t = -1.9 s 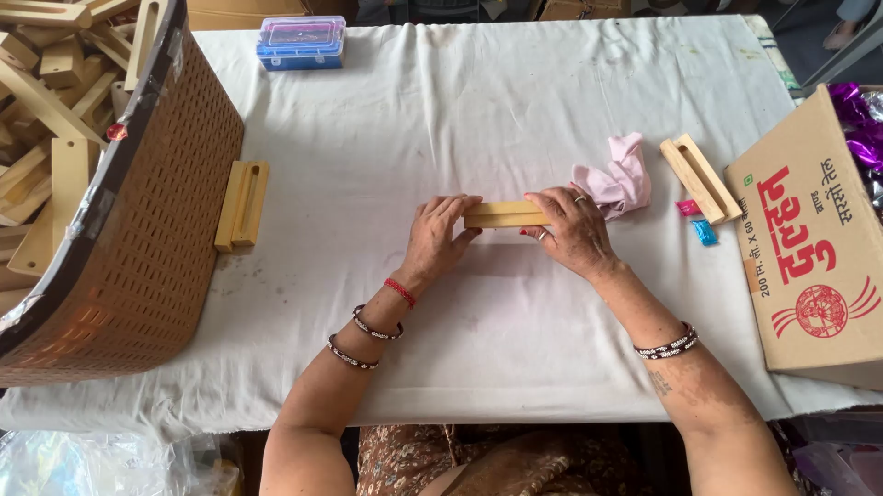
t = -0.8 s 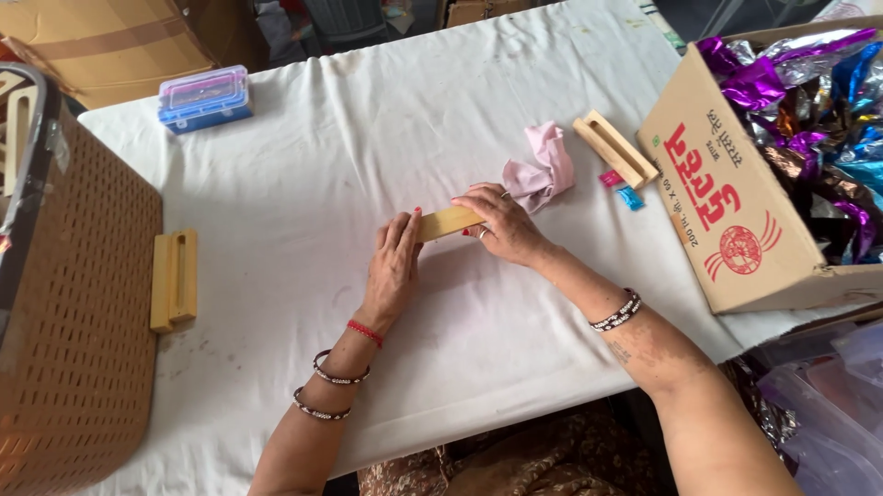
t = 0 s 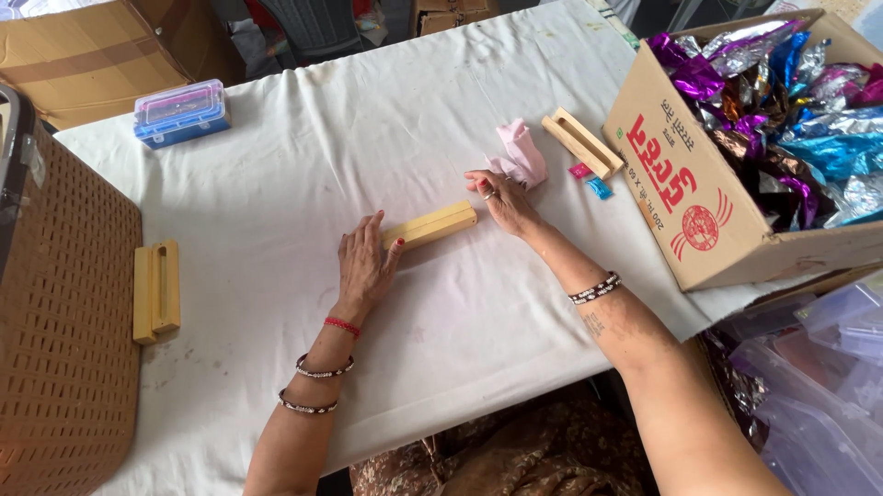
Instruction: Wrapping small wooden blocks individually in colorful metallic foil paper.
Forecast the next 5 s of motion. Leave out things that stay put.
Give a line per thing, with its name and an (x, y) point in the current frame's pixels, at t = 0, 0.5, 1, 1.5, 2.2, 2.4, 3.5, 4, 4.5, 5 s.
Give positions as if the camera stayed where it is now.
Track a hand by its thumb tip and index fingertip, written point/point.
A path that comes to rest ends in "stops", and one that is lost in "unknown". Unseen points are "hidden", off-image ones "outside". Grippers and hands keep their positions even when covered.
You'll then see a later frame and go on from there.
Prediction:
light wooden block: (430, 226) (430, 226) (430, 226) (430, 226) (430, 226) (430, 226) (430, 226) (413, 235) (466, 167) (483, 179)
blue and silver foil sheet: (836, 156) (836, 156) (836, 156) (859, 135) outside (877, 120) (333, 205) (366, 188) (429, 214) (406, 208)
pink cloth: (520, 156) (520, 156) (520, 156) (520, 156) (520, 156) (520, 156) (563, 151) (531, 163) stops
left hand: (399, 240)/(377, 212) (396, 237)/(376, 209) (400, 239)/(382, 212) (401, 243)/(384, 215) (401, 243)/(384, 213) (403, 240)/(384, 208) (359, 252)/(333, 231) (356, 248)/(349, 233) (396, 259)/(397, 231) (376, 229)/(373, 205)
right hand: (481, 179)/(469, 173) (493, 209)/(480, 189) (705, 209)/(709, 179) (870, 161)/outside outside outside (518, 180)/(516, 165) (437, 244)/(421, 216) (475, 187)/(477, 152) (461, 207)/(461, 166)

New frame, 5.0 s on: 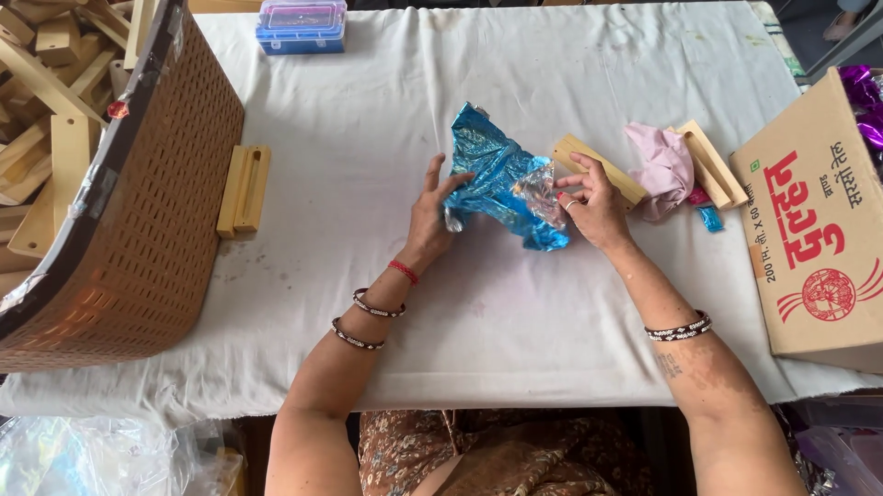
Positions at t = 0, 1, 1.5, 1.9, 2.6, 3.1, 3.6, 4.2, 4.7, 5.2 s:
blue and silver foil sheet: (504, 183) (454, 245) (474, 168) (482, 207) (485, 213) (493, 203) (503, 204) (484, 220) (508, 235) (509, 226)
left hand: (470, 198)/(473, 171) (460, 188)/(467, 181) (443, 193)/(436, 152) (463, 203)/(450, 172) (477, 217)/(469, 195) (489, 238)/(496, 216) (504, 256)/(497, 206) (471, 209)/(438, 162) (501, 247)/(507, 224) (512, 278)/(522, 231)
right hand: (560, 197)/(573, 154) (486, 291)/(475, 240) (521, 217)/(530, 181) (538, 216)/(538, 182) (514, 223)/(504, 234) (539, 219)/(561, 177) (545, 202)/(559, 190) (503, 281)/(496, 235) (510, 257)/(509, 235) (590, 181)/(602, 156)

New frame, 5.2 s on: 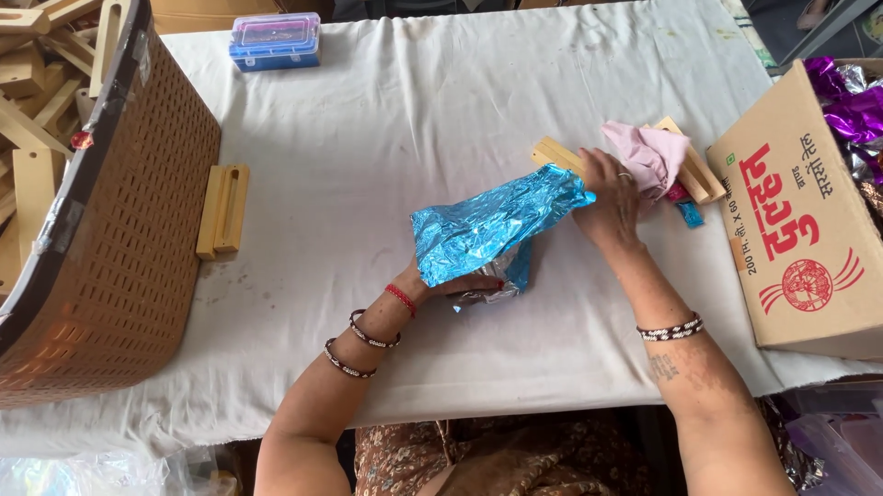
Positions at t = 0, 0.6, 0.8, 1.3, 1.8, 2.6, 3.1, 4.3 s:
light wooden block: (570, 167) (581, 173) (581, 173) (570, 169) (585, 131) (477, 257) (483, 271) (484, 241)
blue and silver foil sheet: (493, 230) (486, 215) (485, 208) (480, 213) (480, 219) (486, 212) (498, 234) (476, 204)
left hand: (498, 281)/(505, 234) (487, 252)/(485, 220) (482, 248)/(475, 211) (479, 250)/(463, 202) (476, 258)/(441, 177) (461, 235)/(464, 219) (462, 241)/(463, 220) (467, 225)/(463, 209)
right hand: (569, 180)/(579, 155) (500, 227)/(504, 206) (494, 261)/(509, 252) (568, 185)/(579, 158) (591, 159)/(590, 129) (504, 254)/(493, 223) (526, 248)/(522, 234) (498, 250)/(503, 222)

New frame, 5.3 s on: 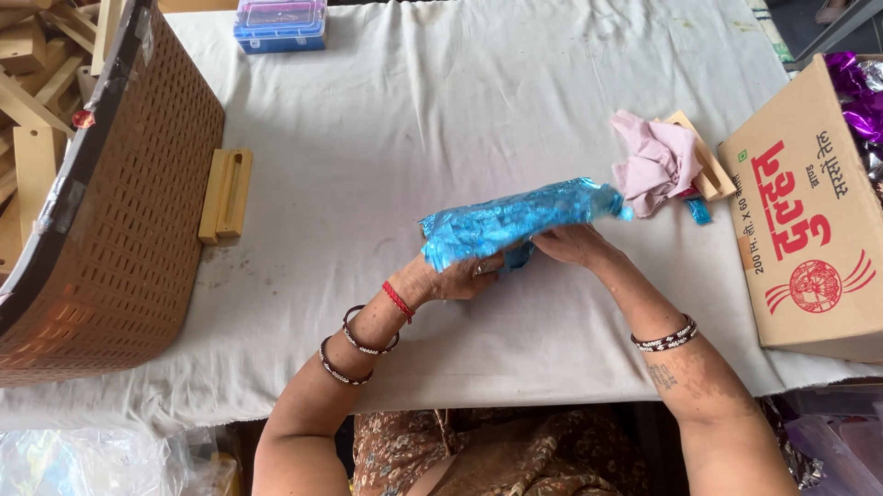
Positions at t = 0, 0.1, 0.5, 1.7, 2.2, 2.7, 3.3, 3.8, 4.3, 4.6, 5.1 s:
blue and silver foil sheet: (513, 223) (513, 223) (504, 211) (495, 201) (488, 195) (502, 198) (495, 204) (486, 199) (502, 203) (494, 221) (488, 208)
left hand: (491, 279)/(497, 267) (490, 268)/(503, 257) (457, 251)/(473, 248) (448, 224)/(450, 210) (442, 218)/(447, 188) (486, 237)/(487, 223) (472, 241)/(468, 204) (470, 239)/(459, 194) (470, 240)/(472, 221) (463, 236)/(471, 213) (449, 237)/(447, 208)
right hand: (529, 231)/(529, 218) (524, 236)/(522, 220) (506, 277)/(500, 247) (526, 213)/(525, 200) (531, 188)/(535, 194) (543, 200)/(539, 196) (505, 227)/(508, 209) (505, 229)/(501, 203) (506, 235)/(510, 222) (515, 232)/(510, 220) (508, 225)/(497, 204)

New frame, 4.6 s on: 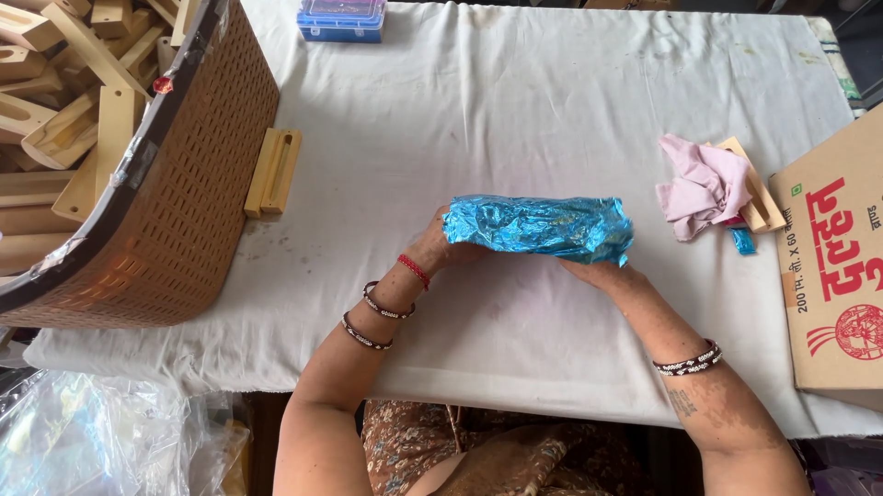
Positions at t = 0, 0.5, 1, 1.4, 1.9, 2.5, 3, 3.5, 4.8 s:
blue and silver foil sheet: (535, 227) (530, 213) (537, 211) (536, 212) (536, 212) (537, 212) (530, 206) stops
left hand: (502, 238)/(513, 217) (488, 238)/(490, 209) (491, 221)/(492, 213) (497, 216)/(491, 215) (495, 218)/(491, 215) (486, 242)/(481, 213) (482, 212)/(474, 215) (485, 209)/(489, 210) (483, 206)/(483, 209)
right hand: (555, 241)/(551, 228) (549, 233)/(540, 210) (550, 224)/(549, 216) (553, 222)/(557, 219) (558, 219)/(561, 216) (554, 237)/(560, 218) (563, 217)/(564, 210) stops

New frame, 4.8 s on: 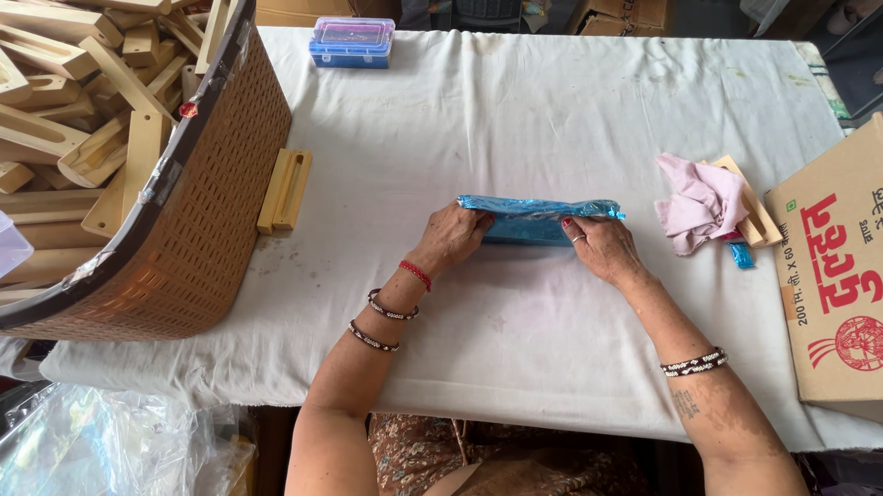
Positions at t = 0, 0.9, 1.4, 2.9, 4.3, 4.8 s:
left hand: (488, 218)/(488, 221) (496, 226)/(497, 215) (495, 216)/(495, 216) (496, 214)/(503, 209) (498, 216)/(498, 217) (505, 227)/(505, 214)
right hand: (565, 224)/(567, 217) (564, 232)/(566, 214) (569, 220)/(568, 211) (581, 215)/(592, 190) (571, 219)/(569, 216) (563, 229)/(564, 214)

